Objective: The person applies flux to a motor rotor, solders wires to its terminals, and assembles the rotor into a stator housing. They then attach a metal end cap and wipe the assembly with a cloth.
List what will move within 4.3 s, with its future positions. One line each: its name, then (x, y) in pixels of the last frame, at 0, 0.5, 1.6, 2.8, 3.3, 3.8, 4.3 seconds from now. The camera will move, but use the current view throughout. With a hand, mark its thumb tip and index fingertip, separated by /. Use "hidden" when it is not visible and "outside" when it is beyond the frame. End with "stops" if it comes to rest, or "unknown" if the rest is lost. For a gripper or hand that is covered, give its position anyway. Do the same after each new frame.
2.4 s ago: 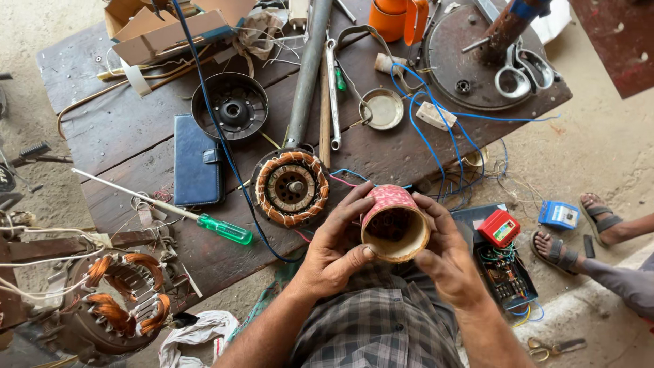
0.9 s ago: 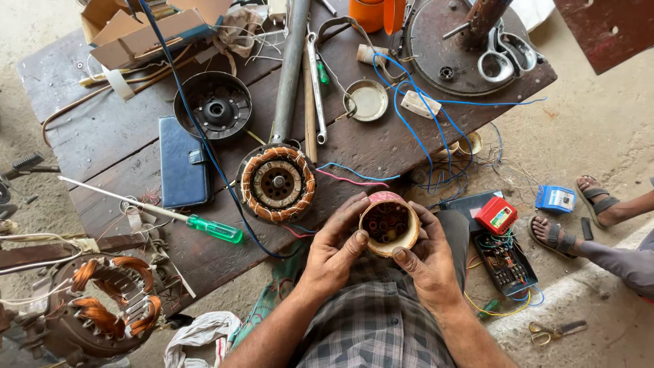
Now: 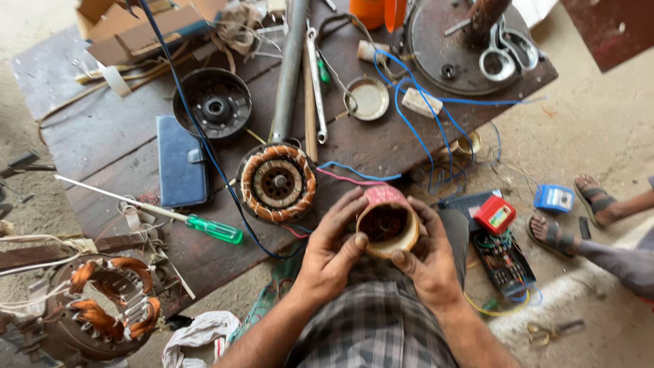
pink patterned cup: (386, 220) (386, 221) (380, 216) (381, 214) (378, 209) (374, 202) (369, 195)
left hand: (366, 243)/(365, 204) (361, 241)/(364, 206) (362, 245)/(354, 196) (378, 240)/(360, 198) (374, 239)/(354, 196) (369, 237)/(347, 191) (384, 239)/(352, 197)
right hand: (398, 256)/(413, 200) (393, 263)/(411, 201) (390, 260)/(420, 198) (416, 225)/(420, 221) (418, 220)/(416, 215) (414, 224)/(401, 200) (398, 195)/(405, 178)

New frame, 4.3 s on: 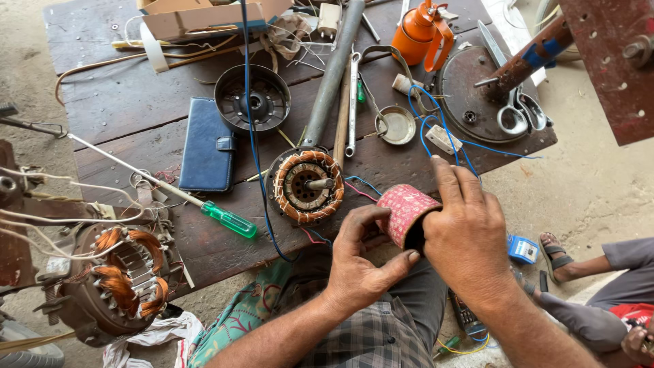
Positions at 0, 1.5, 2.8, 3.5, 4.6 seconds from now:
pink patterned cup: (407, 215) (400, 226) hidden hidden (397, 231)
left hand: (415, 259)/(388, 213) (389, 246)/(374, 213) (369, 247)/(366, 223) (380, 243)/(371, 213) (378, 256)/(369, 214)
right hand: (432, 220)/(442, 205) (428, 233)/(429, 219) (342, 206)/(339, 188) (345, 197)/(338, 182) (431, 252)/(430, 227)

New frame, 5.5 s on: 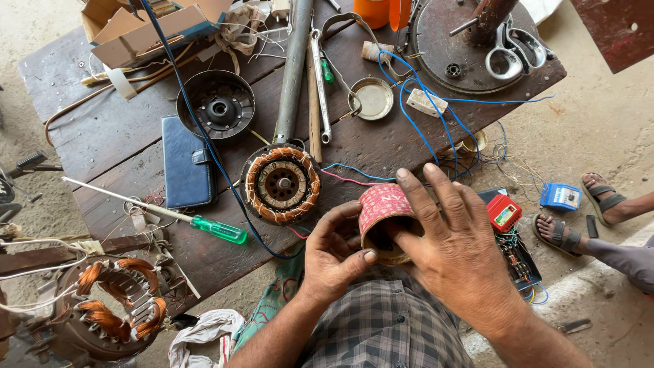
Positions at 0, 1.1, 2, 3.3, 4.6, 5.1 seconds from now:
pink patterned cup: (388, 221) (392, 240) (394, 233) (389, 235) (393, 236) (404, 254)
left hand: (371, 256)/(358, 206) (360, 254)/(364, 213) (378, 263)/(362, 205) (368, 262)/(362, 208) (374, 282)/(358, 205) (382, 304)/(367, 228)
right hand: (407, 249)/(390, 223) (389, 281)/(401, 206) (380, 260)/(419, 199) (374, 265)/(414, 211) (370, 272)/(413, 214) (371, 285)/(443, 237)

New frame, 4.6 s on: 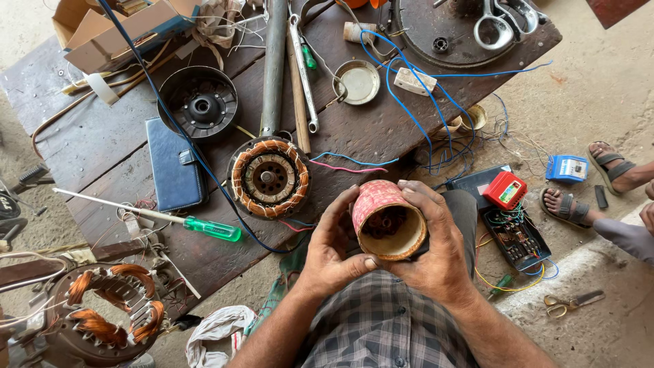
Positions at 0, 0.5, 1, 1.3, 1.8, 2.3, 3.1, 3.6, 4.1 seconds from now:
pink patterned cup: (388, 219) (399, 234) (386, 226) (382, 226) (382, 223) (385, 219) (389, 214) (377, 217) (374, 219)
small reddish-brown bushing: hidden hidden hidden hidden hidden hidden (408, 210) (438, 197) (440, 204)
left hand: (372, 265)/(352, 192) (381, 286)/(360, 212) (365, 267)/(354, 203) (362, 263)/(354, 206) (358, 263)/(347, 205) (378, 271)/(360, 211) (368, 230)/(360, 197) (357, 233)/(352, 202) (355, 235)/(349, 205)
right hand: (369, 258)/(405, 195) (369, 269)/(434, 213) (371, 267)/(420, 204) (369, 276)/(387, 229) (371, 283)/(389, 244) (381, 239)/(397, 218) (421, 213)/(413, 211) (451, 196)/(447, 197) (457, 210)/(448, 185)

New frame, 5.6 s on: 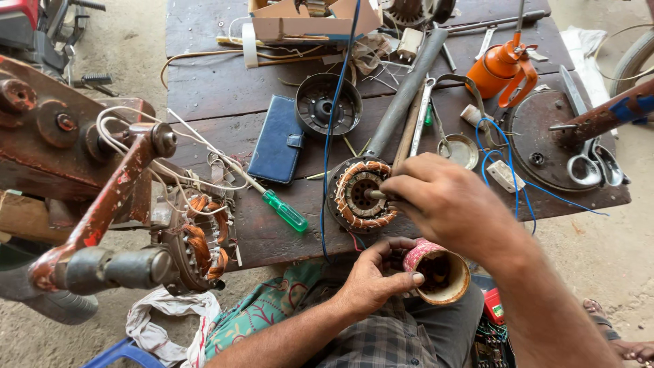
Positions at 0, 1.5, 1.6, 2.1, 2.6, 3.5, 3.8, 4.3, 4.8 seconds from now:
pink patterned cup: (437, 272) (461, 233) (473, 219) (440, 116) (381, 80) stops
orange oil can: (501, 72) (501, 72) (501, 72) (501, 72) (501, 72) (544, 76) (510, 201) (486, 261) (484, 259)
left hand: (419, 280)/(418, 246) (442, 247)/(433, 214) (453, 232)/(439, 202) (402, 277)/(396, 250) (343, 246)/(324, 217) (350, 243)/(335, 220) (370, 218)/(360, 188) (388, 202)/(381, 173) (390, 196)/(389, 171)
right hand: (400, 205)/(390, 189) (464, 255)/(475, 194) (467, 270)/(482, 216) (435, 145)/(450, 131) (403, 92)/(421, 62) (581, 63)/(604, 49) outside/(617, 211) (573, 271)/(570, 266) (570, 270)/(571, 273)

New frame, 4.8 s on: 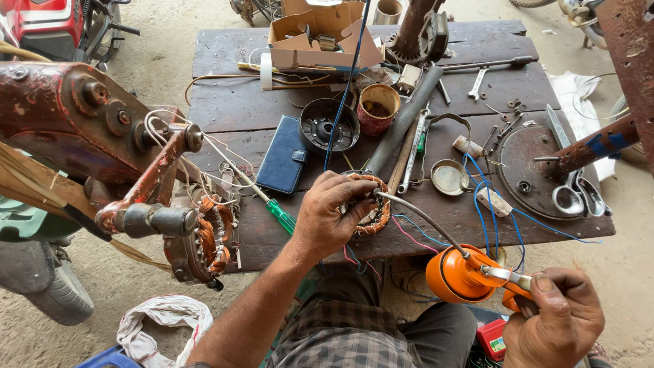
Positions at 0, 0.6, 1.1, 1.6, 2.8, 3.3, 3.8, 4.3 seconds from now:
orange oil can: (464, 274) (461, 276) (463, 278) (462, 280) (457, 276) stops
right hand: (541, 287)/(542, 290) (546, 282)/(546, 282) (539, 294)/(541, 301) (534, 293)/(548, 294) (529, 290)/(536, 293) (525, 286)/(537, 292) (523, 289)/(532, 295) (531, 294)/(535, 298)

